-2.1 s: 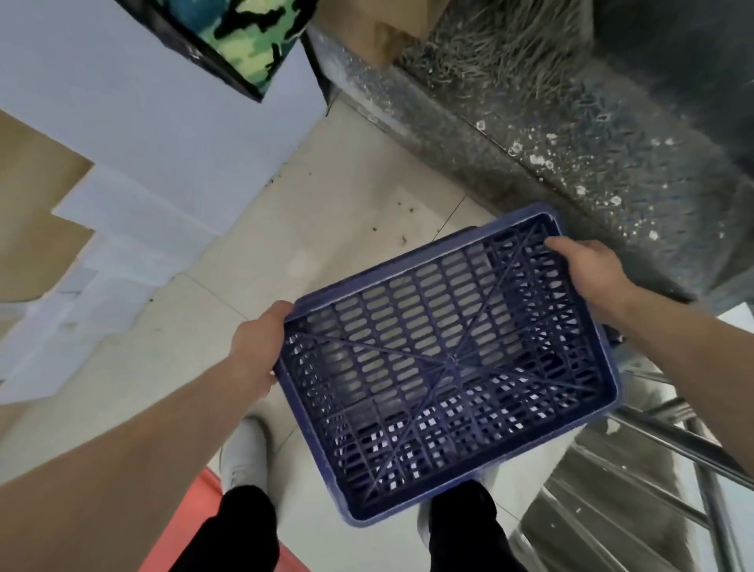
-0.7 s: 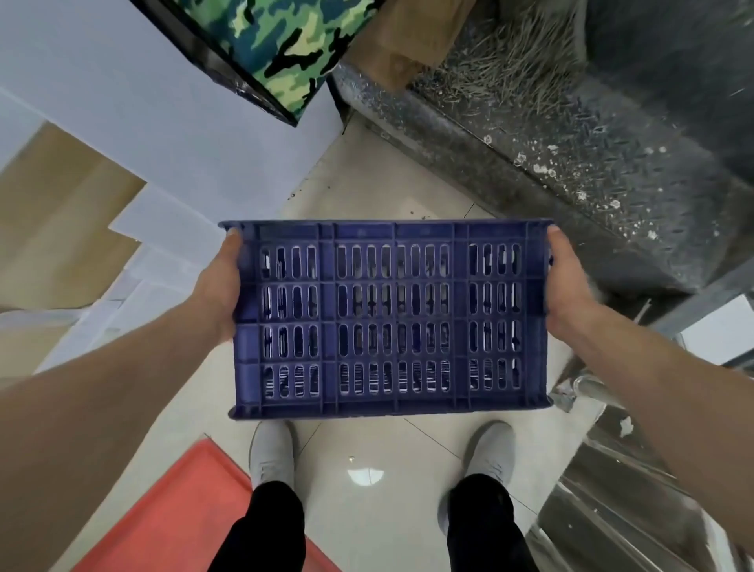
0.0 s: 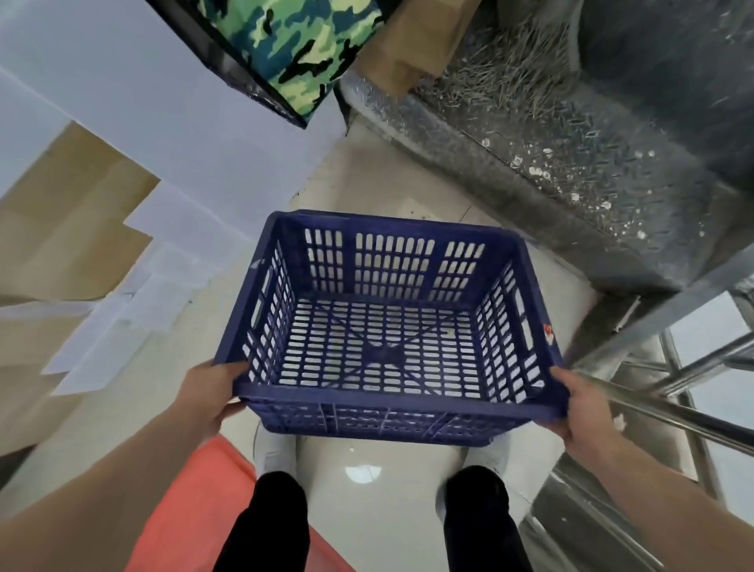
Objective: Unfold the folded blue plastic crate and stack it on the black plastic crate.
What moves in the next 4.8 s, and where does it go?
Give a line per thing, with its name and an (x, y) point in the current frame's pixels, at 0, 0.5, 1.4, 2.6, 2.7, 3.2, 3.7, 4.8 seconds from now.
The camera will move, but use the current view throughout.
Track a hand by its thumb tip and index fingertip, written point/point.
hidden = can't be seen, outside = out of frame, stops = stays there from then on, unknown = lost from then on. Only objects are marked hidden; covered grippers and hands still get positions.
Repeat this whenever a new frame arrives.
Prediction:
left hand: (248, 369)/(247, 364) (277, 403)/(275, 396) (250, 347)/(253, 344) unknown
right hand: (550, 373)/(536, 372) (543, 339)/(529, 364) (564, 273)/(546, 308) unknown

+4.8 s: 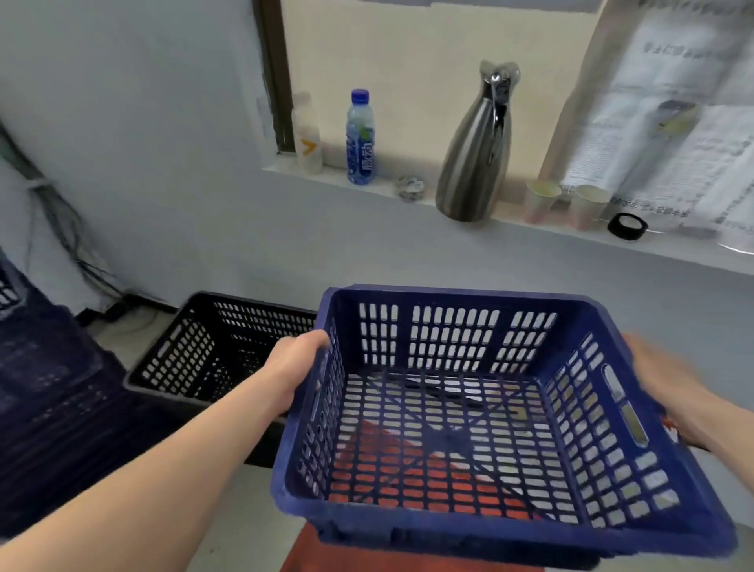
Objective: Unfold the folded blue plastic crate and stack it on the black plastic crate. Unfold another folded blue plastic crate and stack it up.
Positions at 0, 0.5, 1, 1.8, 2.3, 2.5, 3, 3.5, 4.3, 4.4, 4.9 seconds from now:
blue plastic crate with red sticker: (465, 425) (354, 380) (289, 364) (279, 364) (283, 364) (284, 362) (285, 361) (284, 348) (292, 326) stops
left hand: (328, 343)/(333, 357) (156, 294)/(161, 308) (100, 282)/(95, 292) (118, 246)/(120, 254) (119, 250)/(124, 257) (120, 250)/(125, 258) (122, 254)/(132, 261) (106, 256)/(109, 256) outside outside outside
right hand: (619, 331)/(616, 364) (435, 272)/(440, 318) (337, 256)/(351, 290) (299, 272)/(304, 304) (304, 269)/(304, 299) (305, 267)/(303, 297) (300, 282)/(306, 303) (273, 285)/(293, 293) (130, 288)/(182, 276) (94, 285)/(149, 271) outside

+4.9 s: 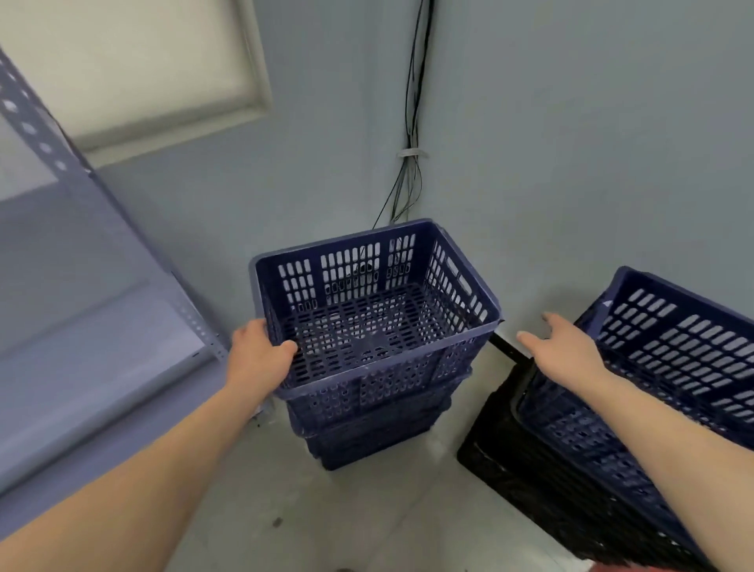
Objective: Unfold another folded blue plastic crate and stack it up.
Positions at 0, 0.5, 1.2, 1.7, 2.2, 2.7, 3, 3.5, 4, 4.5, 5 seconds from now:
stack of blue plastic crates: (371, 324) (370, 334) (370, 348) (374, 367) (370, 383) (367, 381) (365, 386) (356, 399) (345, 408) (342, 405) (323, 396)
left hand: (292, 343)/(279, 337) (288, 333)/(267, 330) (270, 349)/(256, 333) (238, 346)/(234, 321) (231, 345)/(235, 322) (234, 343)/(235, 322) (229, 342)/(234, 319) (222, 336)/(233, 314) (216, 331)/(230, 307) (220, 333)/(232, 308) (318, 350)/(308, 307)
right hand: (518, 327)/(547, 310) (472, 281)/(494, 264) (464, 297)/(469, 265) (471, 373)/(483, 334) (449, 442)/(478, 402) (450, 442)/(480, 404) (438, 463)/(473, 424) (402, 506)/(443, 469) (368, 533)/(411, 494) (363, 535)/(403, 489) outside/(572, 570)

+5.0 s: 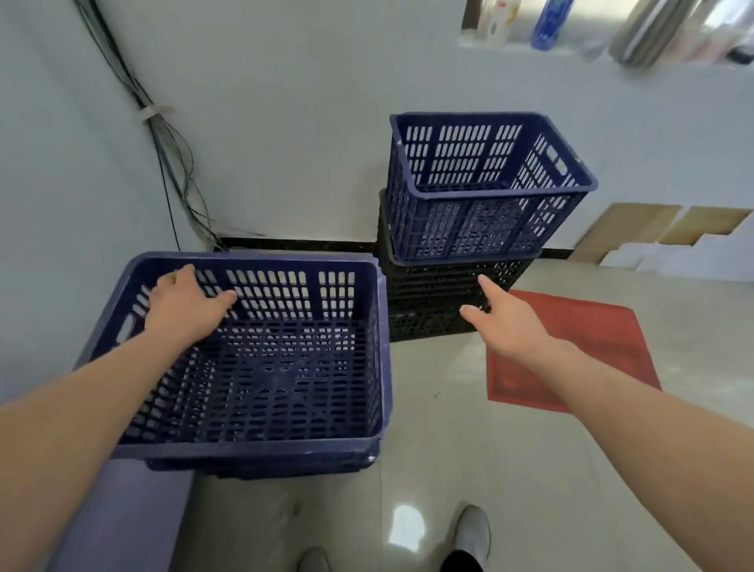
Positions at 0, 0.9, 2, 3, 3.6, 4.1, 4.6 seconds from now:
blue plastic crate with red sticker: (477, 186) (477, 186) (477, 186) (469, 186) (474, 195) (476, 200) (480, 208)
black plastic crate stack: (436, 297) (436, 297) (436, 297) (468, 278) (477, 286) (473, 293) (469, 302)
left hand: (237, 292)/(190, 272) (426, 239)/(378, 219) (432, 169)/(426, 176) (409, 188)/(400, 182) (426, 210)/(422, 204) (418, 206)/(410, 200) (414, 205)/(404, 199)
right hand: (464, 305)/(482, 273) (642, 230)/(643, 206) (596, 159)/(600, 157) (564, 169)/(567, 171) (566, 170)/(569, 170) (574, 181)/(578, 182) (583, 199)/(589, 200)

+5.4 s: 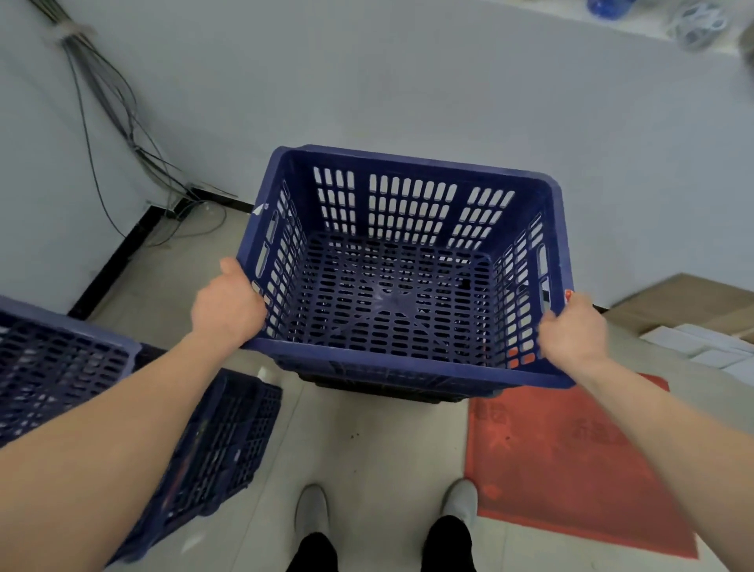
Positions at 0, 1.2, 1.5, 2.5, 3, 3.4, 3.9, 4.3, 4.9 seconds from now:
blue plastic crate with red sticker: (403, 277) (362, 347) (360, 360) (354, 417) (347, 457) (350, 495) (323, 518) (312, 538) outside
black plastic crate stack: (383, 389) (323, 454) (326, 470) (339, 534) outside outside outside outside outside
left hand: (250, 292)/(236, 281) (200, 341)/(185, 329) (197, 347)/(179, 335) (178, 468)/(148, 460) (167, 449)/(143, 424) (168, 450)/(152, 428) (116, 534)/(99, 513) (99, 571)/(76, 558) (83, 553)/(67, 519)
right hand: (551, 313)/(562, 314) (525, 418)/(541, 427) (524, 433)/(542, 440) (532, 434)/(550, 437) (534, 527)/(556, 537) outside outside outside outside

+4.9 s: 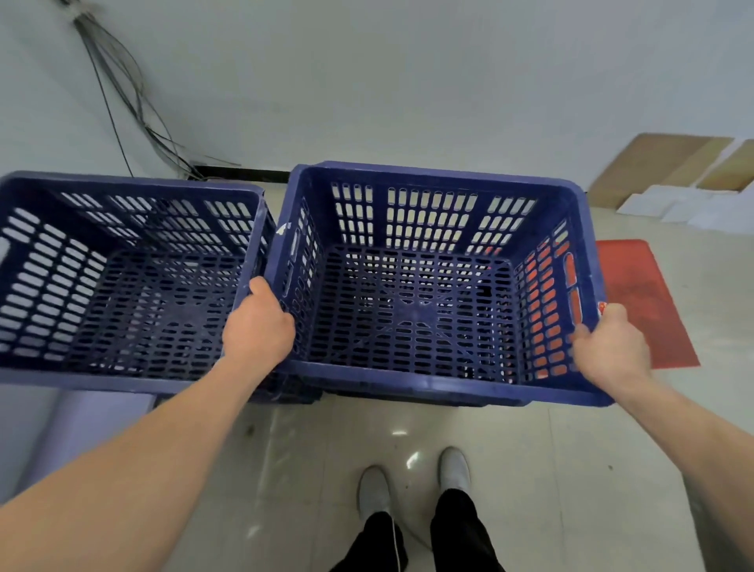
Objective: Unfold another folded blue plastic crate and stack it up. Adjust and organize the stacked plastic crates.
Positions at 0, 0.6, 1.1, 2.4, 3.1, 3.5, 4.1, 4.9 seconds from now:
blue plastic crate with red sticker: (430, 289) (422, 304) (423, 311) (422, 323) (427, 319) (434, 321) (423, 338) (423, 338)
black plastic crate stack: (406, 401) (401, 412) (412, 420) (372, 433) (387, 430) (394, 434) (378, 445) (378, 445)
left hand: (277, 310)/(257, 291) (265, 337)/(252, 327) (266, 351)/(248, 344) (265, 333)/(245, 290) (274, 327)/(254, 283) (278, 337)/(256, 292) (209, 351)/(183, 311) outside
right hand: (581, 326)/(600, 328) (574, 328)/(592, 329) (574, 327)/(590, 327) (594, 361)/(623, 366) (584, 355)/(597, 356) (587, 349)/(604, 352) (569, 331)/(609, 325) (245, 285)/(279, 228)

